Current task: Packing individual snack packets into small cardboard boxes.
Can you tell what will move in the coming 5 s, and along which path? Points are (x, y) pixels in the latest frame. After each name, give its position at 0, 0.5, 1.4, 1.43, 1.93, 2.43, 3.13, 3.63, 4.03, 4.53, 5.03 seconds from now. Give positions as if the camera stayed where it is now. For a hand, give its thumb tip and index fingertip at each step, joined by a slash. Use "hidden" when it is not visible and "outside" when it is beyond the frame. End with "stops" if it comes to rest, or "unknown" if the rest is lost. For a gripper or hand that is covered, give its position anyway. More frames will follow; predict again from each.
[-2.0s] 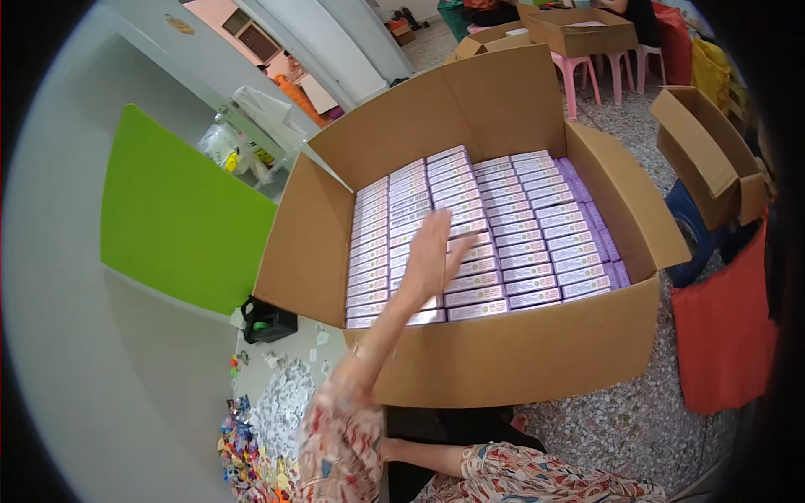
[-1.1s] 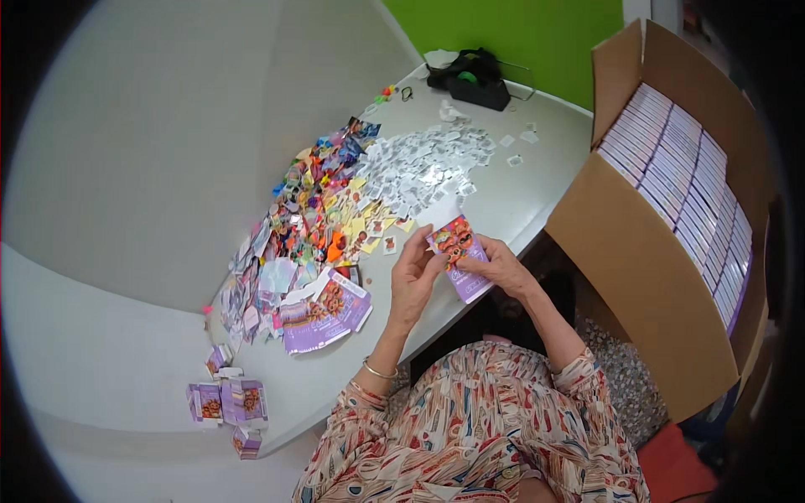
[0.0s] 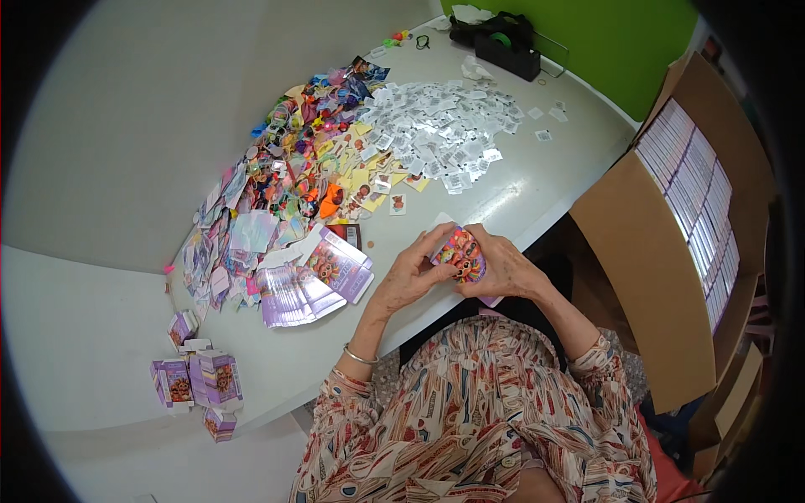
purple cartoon-printed small box: (465, 260) (466, 262) (475, 255) (474, 255) (489, 260) (484, 262) (492, 262) (494, 252) (481, 242) (494, 245) (498, 217)
left hand: (457, 272)/(451, 226) (469, 270)/(461, 229) (455, 251)/(452, 223) (454, 252)/(451, 222) (466, 236)/(468, 229) (466, 242)/(470, 230) (477, 260)/(475, 237) (468, 254)/(469, 239) (443, 232)/(447, 228) (466, 241)/(473, 238) (403, 205)/(394, 201)
right hand: (461, 288)/(467, 237) (468, 290)/(474, 225) (466, 269)/(472, 213) (467, 270)/(472, 213) (476, 276)/(485, 217) (479, 284)/(483, 221) (479, 278)/(485, 222) (476, 264)/(492, 209) (511, 242)/(511, 191) (471, 272)/(491, 207) (486, 244)/(509, 198)

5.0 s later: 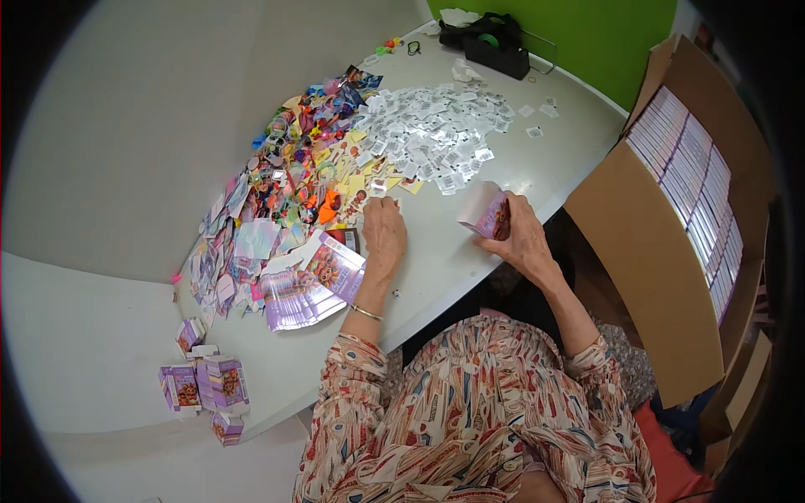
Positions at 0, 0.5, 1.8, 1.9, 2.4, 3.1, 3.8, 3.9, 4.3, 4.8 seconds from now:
purple cartoon-printed small box: (492, 215) (503, 205) (497, 220) (498, 215) (498, 216) (488, 219) (488, 222) (483, 220) (480, 217) (474, 208)
small white sachet: hidden hidden hidden hidden (428, 189) (447, 215) (442, 204) hidden hidden hidden
left hand: (400, 208)/(391, 204) (393, 212)/(383, 205) (449, 188)/(445, 183) (447, 183)/(439, 176) (425, 183)/(425, 180) (443, 205)/(445, 206) (431, 192)/(434, 193) (419, 186)/(420, 184) (458, 218)/(458, 205) (329, 210)/(322, 203)
right hand: (481, 242)/(502, 195) (513, 237)/(525, 189) (504, 255)/(517, 210) (507, 250)/(520, 207) (506, 250)/(520, 205) (491, 253)/(505, 205) (490, 257)/(504, 208) (489, 256)/(502, 207) (484, 252)/(499, 202) (467, 238)/(487, 196)

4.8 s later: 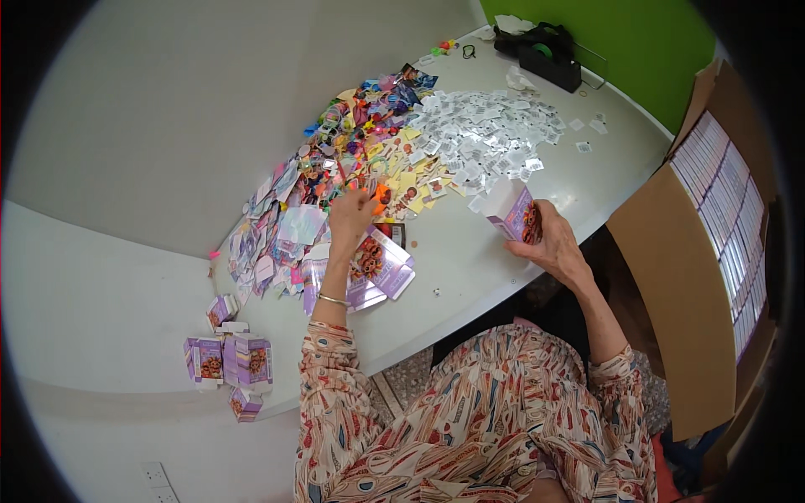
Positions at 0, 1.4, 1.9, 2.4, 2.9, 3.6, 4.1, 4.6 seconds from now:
purple cartoon-printed small box: (519, 216) (503, 223) (495, 232) (506, 223) (497, 223) (491, 226) (488, 234) (488, 236)
pastel iridescent flat packet: (301, 225) (295, 217) (458, 231) (485, 207) (476, 208) (471, 213) hidden hidden
orange plastic toy: (380, 199) (380, 199) (380, 199) (383, 194) (390, 191) (381, 189) (456, 215) (459, 225)
left hand: (375, 204)/(368, 196) (294, 215)/(289, 219) (452, 216)/(450, 207) (394, 195)/(384, 187) (395, 201)/(390, 193) (387, 193)/(381, 190) (438, 232)/(451, 220) (459, 237)/(460, 206)
right hand: (510, 246)/(533, 205) (505, 252)/(521, 212) (504, 260)/(512, 215) (497, 253)/(519, 214) (494, 257)/(515, 211) (491, 258)/(512, 220) (493, 267)/(508, 224) (494, 268)/(509, 228)

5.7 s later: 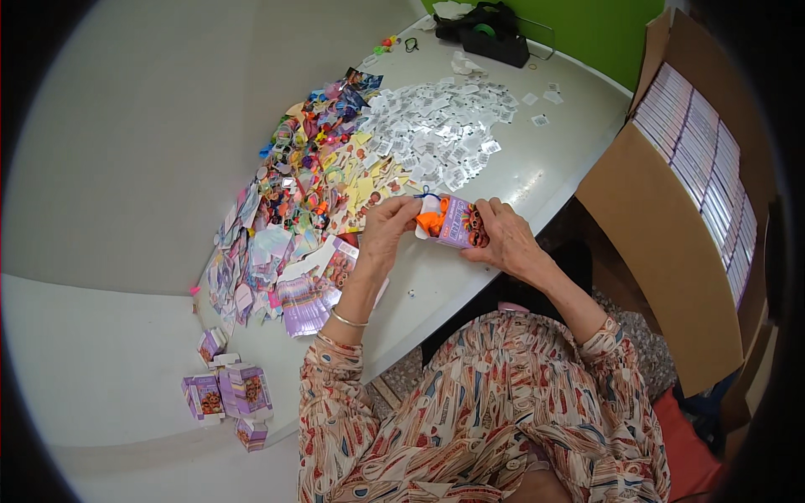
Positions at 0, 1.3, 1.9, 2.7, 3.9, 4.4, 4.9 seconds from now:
orange plastic toy: (433, 220) (440, 221) (448, 212) hidden hidden hidden hidden
left hand: (417, 203)/(422, 202) (436, 221)/(434, 214) (449, 225)/(445, 207) (459, 224)/(457, 204) (455, 221)/(453, 209) (456, 215)/(457, 207) (458, 225)/(459, 210)
right hand: (467, 255)/(481, 212) (467, 252)/(483, 212) (466, 246)/(486, 201) (465, 243)/(480, 186) stops

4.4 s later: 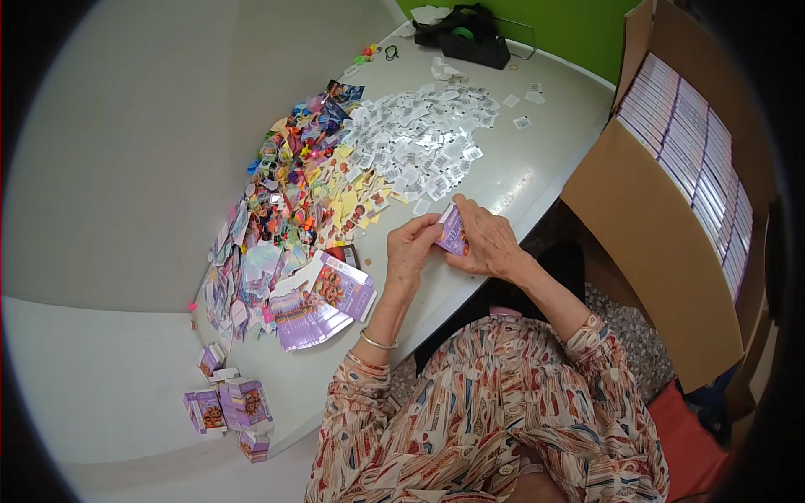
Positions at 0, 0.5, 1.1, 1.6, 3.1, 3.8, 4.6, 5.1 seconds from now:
purple cartoon-printed small box: (455, 233) (460, 234) (462, 230) (459, 234) (455, 237) (457, 238) (494, 182) (494, 182)
purple cartoon-printed small box: (340, 287) (340, 287) (340, 287) (340, 287) (340, 287) (340, 287) (359, 279) (428, 239)
left hand: (440, 225)/(441, 216) (443, 234)/(444, 219) (439, 234)/(432, 217) (437, 233)/(443, 227) (431, 250)/(435, 231) (441, 245)/(442, 237) (345, 260)/(337, 246) (400, 240)/(384, 218)
right hand: (454, 253)/(458, 196) (454, 249)/(459, 194) (455, 244)/(460, 193) (458, 248)/(458, 193) (456, 253)/(453, 200) (456, 253)/(452, 204) (400, 301)/(401, 243) (424, 267)/(442, 205)

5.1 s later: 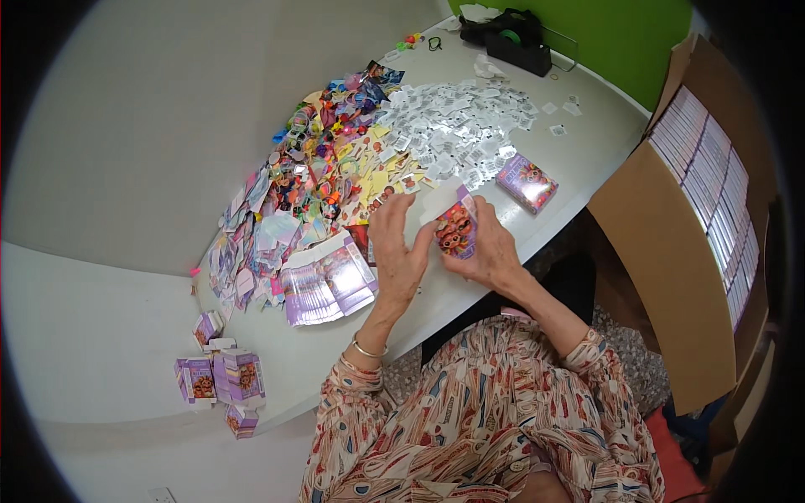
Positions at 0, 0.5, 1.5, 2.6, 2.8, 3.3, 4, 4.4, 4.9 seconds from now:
purple cartoon-printed small box: (457, 228) (468, 246) (486, 264) (488, 271) (489, 273) (488, 276) (474, 239) (502, 226) (497, 231)
left hand: (430, 225)/(418, 200) (452, 245)/(443, 216) (469, 280)/(468, 232) (453, 244)/(458, 237) (452, 256)/(459, 245) (464, 250)/(467, 234) (445, 229)/(453, 220) (379, 245)/(368, 215) (452, 209)/(443, 201)
right hand: (447, 256)/(474, 196) (458, 271)/(469, 227) (478, 281)/(470, 255) (484, 241)/(477, 248) (484, 241)/(478, 251) (483, 242)/(478, 253) (476, 282)/(482, 202) (505, 257)/(521, 199) (509, 260)/(517, 210)

